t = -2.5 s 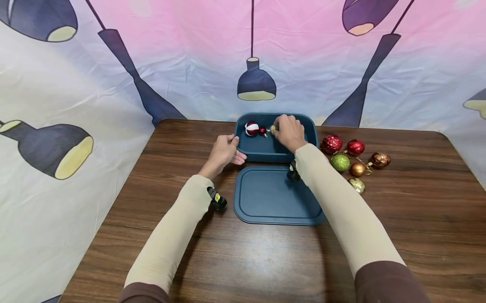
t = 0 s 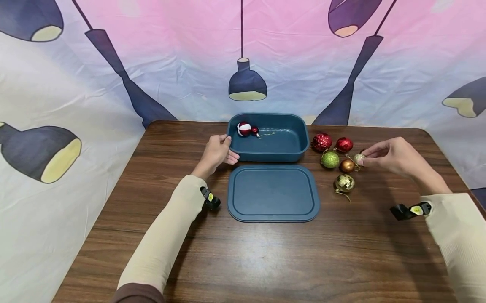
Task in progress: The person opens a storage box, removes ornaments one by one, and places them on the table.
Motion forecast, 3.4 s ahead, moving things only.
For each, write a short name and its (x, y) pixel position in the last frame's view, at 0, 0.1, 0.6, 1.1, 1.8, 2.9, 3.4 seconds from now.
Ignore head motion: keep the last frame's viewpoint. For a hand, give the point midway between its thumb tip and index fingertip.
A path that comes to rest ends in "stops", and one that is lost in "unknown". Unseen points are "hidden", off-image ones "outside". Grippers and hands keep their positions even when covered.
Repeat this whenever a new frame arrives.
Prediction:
small gold glitter ornament: (359, 159) (361, 162) (360, 171) stops
right hand: (355, 160) (357, 163) (357, 172) (356, 172) (357, 163) (287, 143) (263, 139)

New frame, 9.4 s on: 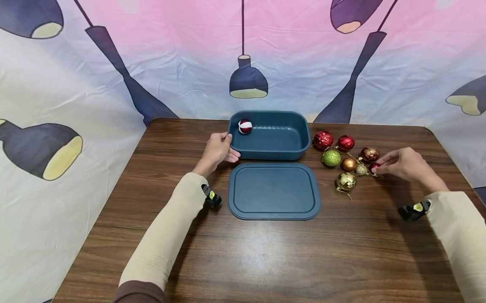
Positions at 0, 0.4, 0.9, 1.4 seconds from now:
right hand: (372, 168) (372, 167) (372, 154) (334, 139)

